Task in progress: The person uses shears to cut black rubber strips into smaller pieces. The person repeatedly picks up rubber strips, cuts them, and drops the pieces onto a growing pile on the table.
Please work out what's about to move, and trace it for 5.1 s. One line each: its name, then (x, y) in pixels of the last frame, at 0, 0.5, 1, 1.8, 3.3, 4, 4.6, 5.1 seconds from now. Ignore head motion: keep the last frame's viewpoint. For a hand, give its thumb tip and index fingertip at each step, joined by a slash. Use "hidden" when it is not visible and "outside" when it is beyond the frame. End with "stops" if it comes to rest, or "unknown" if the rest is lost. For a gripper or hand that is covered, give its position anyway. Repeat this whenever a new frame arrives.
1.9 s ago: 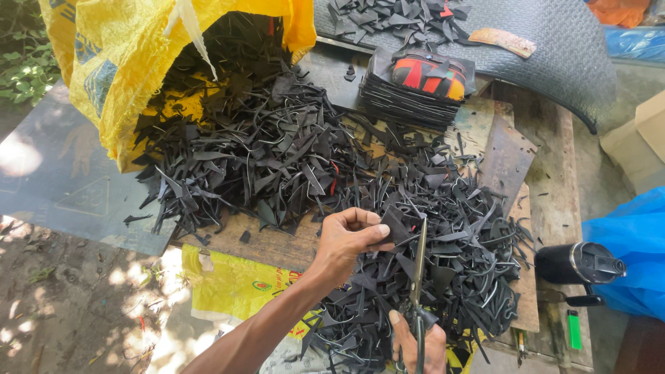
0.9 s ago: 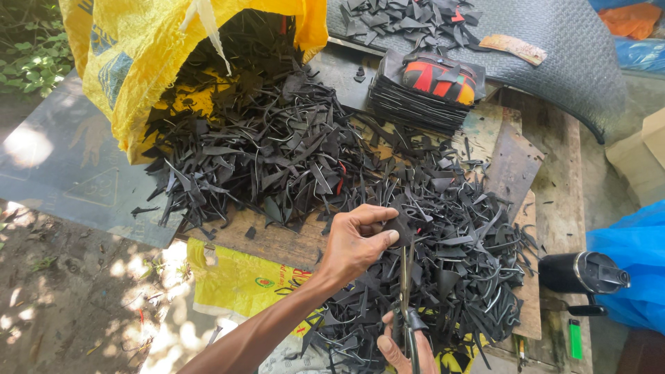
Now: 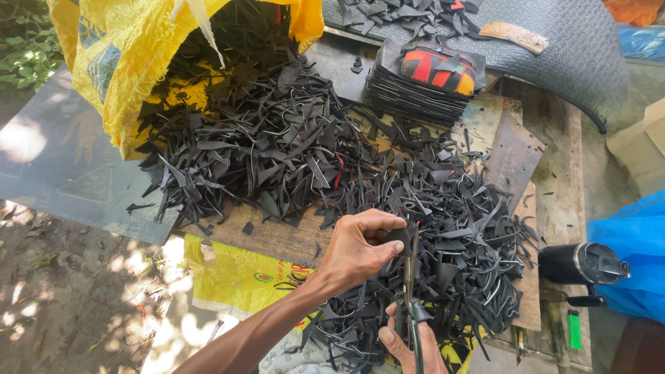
large metal shears: (409, 303) (410, 304) (410, 304) (409, 312) (446, 303) (441, 309) (439, 305) (443, 302)
small black rubber piece: hidden hidden hidden hidden hidden hidden (418, 190) (397, 199)
left hand: (400, 247)/(404, 224) (401, 248)/(406, 226) (400, 250)/(406, 228) (403, 254)/(408, 232) (395, 132)/(390, 123) (440, 192)/(442, 177) (422, 195)/(422, 187) (390, 205)/(389, 196)
right hand: (384, 327)/(393, 311) (390, 323)/(395, 321) (400, 326)/(393, 324) (394, 328)/(394, 334) (428, 317)/(426, 330) (422, 321)/(424, 323) (423, 318)/(423, 325) (423, 313)/(425, 325)

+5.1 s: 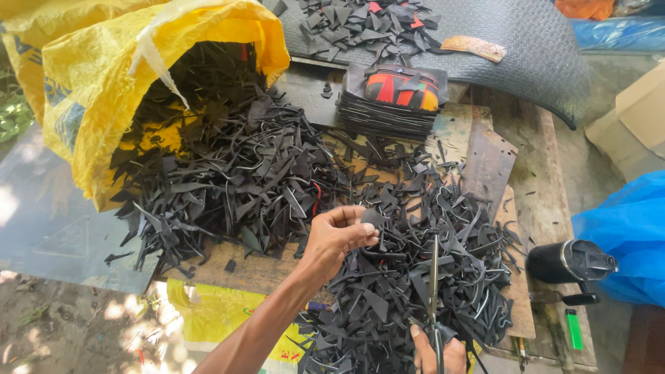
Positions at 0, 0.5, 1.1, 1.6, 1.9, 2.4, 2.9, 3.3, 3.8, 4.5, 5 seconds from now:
large metal shears: (433, 315) (417, 323) (403, 327) (396, 320) (397, 321) (415, 321) (455, 325) (452, 329) (439, 321) (402, 322) (398, 319)
small black rubber piece: (372, 219) (369, 238) (365, 237) (377, 254) (378, 255) (382, 260) hidden hidden hidden hidden hidden
triangular black rubber piece: hidden hidden hidden hidden hidden hidden hidden hidden (375, 267) (368, 254) (372, 258)
left hand: (365, 226)/(364, 217) (364, 243)/(365, 238) (366, 248)/(370, 227) (377, 262)/(377, 244) (378, 263)/(378, 245) (375, 268)/(379, 252) (387, 231)/(385, 223) (410, 300)/(418, 291) (373, 274)/(359, 273) (372, 261)/(373, 242) (379, 267)/(379, 247)
right hand: (415, 329)/(418, 340) (395, 335)/(399, 348) (380, 360)/(394, 346) (373, 344)/(383, 338) (382, 338)/(384, 341) (396, 359)/(400, 346) (433, 339)/(432, 354) (430, 342)/(432, 357) (417, 338)/(417, 355) (383, 347)/(386, 344) (379, 349)/(383, 340)

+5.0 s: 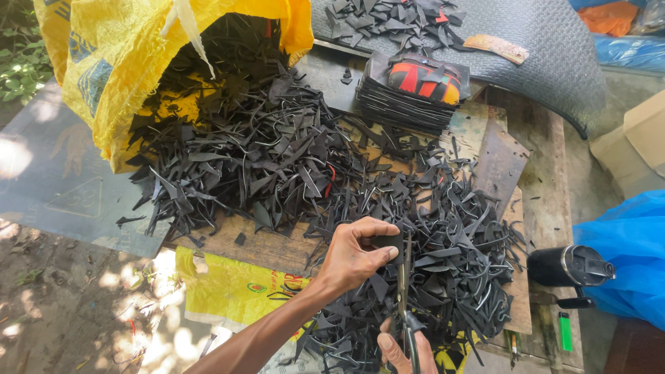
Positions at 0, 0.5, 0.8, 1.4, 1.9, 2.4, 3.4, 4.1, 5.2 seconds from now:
triangular black rubber piece: (389, 243) (390, 244) (390, 246) (388, 230) (384, 223) (379, 232) (392, 249) stops
left hand: (395, 253)/(396, 233) (396, 254)/(399, 232) (397, 258)/(398, 234) (391, 241)/(392, 229) (377, 232)/(379, 214) (386, 239)/(386, 221) (395, 262)/(399, 238) (396, 262)/(401, 238) (397, 265)/(400, 243)
right hand: (384, 334)/(386, 327) (387, 331)/(389, 337) (386, 331)/(391, 337) (389, 326)/(395, 344) (385, 331)/(390, 341) (378, 348)/(384, 329) (380, 335)/(387, 327) (393, 338)/(389, 334) (388, 337)/(386, 343)

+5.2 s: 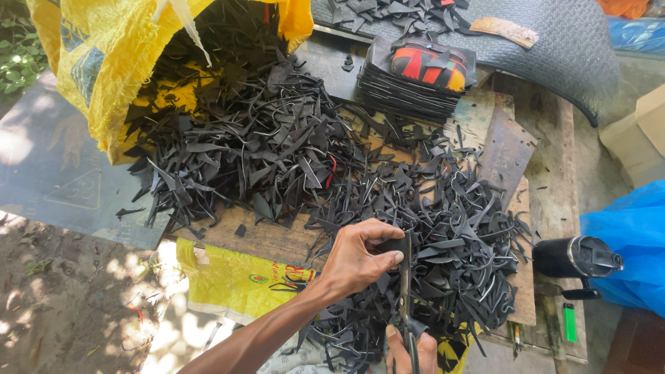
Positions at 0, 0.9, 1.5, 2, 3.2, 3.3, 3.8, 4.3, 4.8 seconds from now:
large metal shears: (405, 312) (440, 291) (433, 295) (431, 296) (427, 301) (433, 301) (454, 286) (453, 223) (457, 238)
triangular black rubber piece: (396, 247) (383, 235) hidden hidden hidden hidden hidden hidden hidden
long black rubber strip: hidden hidden hidden (400, 235) (410, 215) (400, 218) (396, 224) (415, 269) (403, 250)
left hand: (399, 258)/(401, 236) (377, 225)/(382, 212) (376, 232)/(397, 229) (366, 250)/(389, 241) (395, 219)/(389, 224) (392, 225)/(391, 221) (393, 251)/(398, 221) (408, 285)/(412, 268) (384, 241)/(381, 216)
right hand: (390, 330)/(388, 335) (422, 306)/(422, 323) (419, 308)/(422, 330) (417, 309)/(421, 331) (413, 315)/(413, 331) (416, 313)/(417, 331) (427, 302)/(425, 308) (423, 253)/(426, 256) (425, 265)/(427, 261)

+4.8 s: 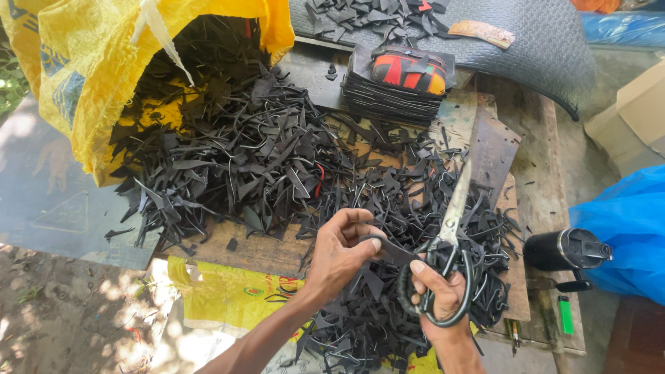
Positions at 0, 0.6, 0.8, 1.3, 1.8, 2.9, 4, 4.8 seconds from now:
large metal shears: (448, 237) (462, 253) (461, 254) (454, 250) (442, 244) (404, 297) (404, 300) (434, 258)
long black rubber strip: (395, 251) (408, 246) (408, 245) (399, 248) (398, 251) (386, 221) (387, 221) (397, 244)
left hand: (375, 244)/(372, 220) (397, 261)/(401, 249) (399, 260)/(403, 247) (393, 251)/(394, 230) (395, 260)/(398, 233) (387, 233)/(389, 205) (387, 235)/(389, 202) (394, 263)/(394, 223)
right hand: (417, 265)/(420, 261) (420, 263)/(422, 260) (418, 265)/(420, 262) (421, 265)/(414, 265) (403, 269)/(409, 262) (383, 328)/(391, 315) (393, 321)/(397, 338) (409, 276)/(403, 281)

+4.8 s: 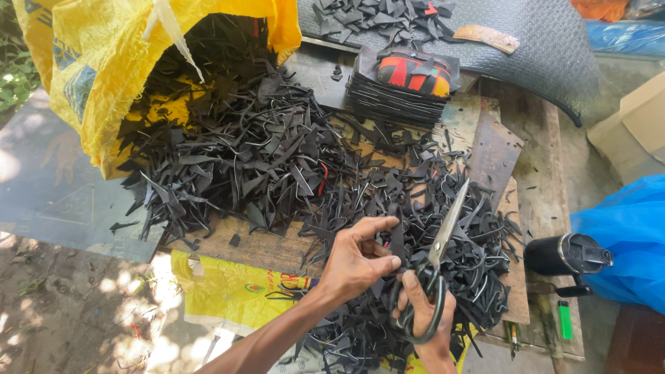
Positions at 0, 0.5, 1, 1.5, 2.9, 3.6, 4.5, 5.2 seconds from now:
large metal shears: (434, 260) (428, 260) (419, 265) (420, 267) (450, 285) (480, 262) (444, 249) (493, 259)
long black rubber strip: (398, 245) (387, 260) (377, 253) (379, 252) hidden hidden hidden hidden
heap of black rubber scraps: (416, 265) (416, 265) (416, 265) (416, 265) (421, 261) (422, 261) (431, 258) (422, 265)
left hand: (395, 264)/(395, 224) (382, 224)/(374, 212) (366, 204)/(358, 192) (368, 204)/(362, 191) (400, 190)/(399, 173) (377, 268)/(376, 229) (434, 256)/(412, 212) (370, 255)/(359, 224)
right hand: (409, 277)/(403, 282) (400, 288)/(402, 285) (394, 301)/(396, 296) (396, 300)/(398, 295) (426, 302)/(426, 307) (453, 278)/(452, 283) (430, 265)/(435, 283) (468, 272)/(469, 279)

